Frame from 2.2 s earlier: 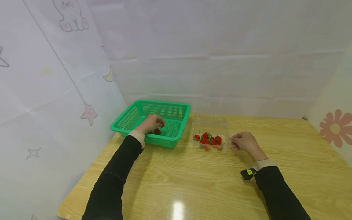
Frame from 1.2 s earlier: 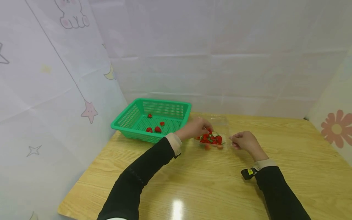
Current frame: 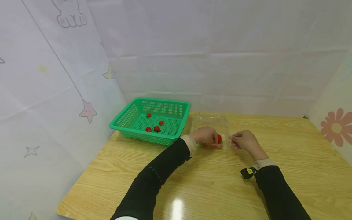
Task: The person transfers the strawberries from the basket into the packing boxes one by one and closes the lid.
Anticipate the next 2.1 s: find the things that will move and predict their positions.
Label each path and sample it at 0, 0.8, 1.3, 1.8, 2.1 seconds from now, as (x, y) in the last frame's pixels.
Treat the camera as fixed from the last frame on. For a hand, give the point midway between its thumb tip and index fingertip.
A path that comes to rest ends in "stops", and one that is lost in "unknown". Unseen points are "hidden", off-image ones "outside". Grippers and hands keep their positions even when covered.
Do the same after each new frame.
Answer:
left hand: (221, 146) (220, 143) (212, 131) (179, 117) unknown

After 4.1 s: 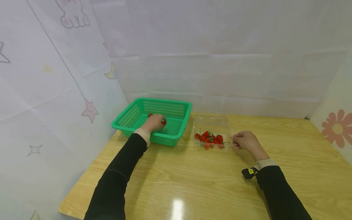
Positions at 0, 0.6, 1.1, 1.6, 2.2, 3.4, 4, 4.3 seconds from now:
red strawberry: (163, 123) (187, 115) (209, 126) (216, 138) (217, 142) stops
left hand: (169, 124) (193, 118) (216, 128) (221, 138) (220, 142) (220, 144) (209, 123) unknown

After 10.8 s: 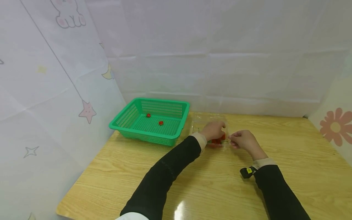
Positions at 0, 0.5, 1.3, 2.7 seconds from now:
left hand: (229, 131) (206, 118) (152, 119) unknown

